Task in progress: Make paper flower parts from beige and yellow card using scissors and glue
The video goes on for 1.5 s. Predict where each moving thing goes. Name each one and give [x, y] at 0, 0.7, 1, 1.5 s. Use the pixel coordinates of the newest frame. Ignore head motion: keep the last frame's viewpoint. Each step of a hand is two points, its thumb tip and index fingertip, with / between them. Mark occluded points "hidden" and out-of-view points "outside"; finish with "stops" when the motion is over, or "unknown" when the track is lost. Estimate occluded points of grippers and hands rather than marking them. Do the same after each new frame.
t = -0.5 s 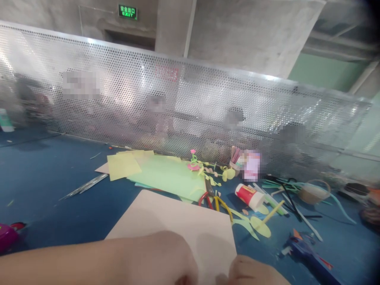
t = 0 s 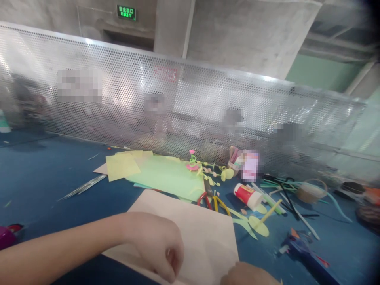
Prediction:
large beige card sheet: [181, 236] [181, 249] stops
left hand: [170, 278]/[176, 284] [166, 275]/[166, 275] [166, 276]/[166, 274] [173, 272]/[176, 275]

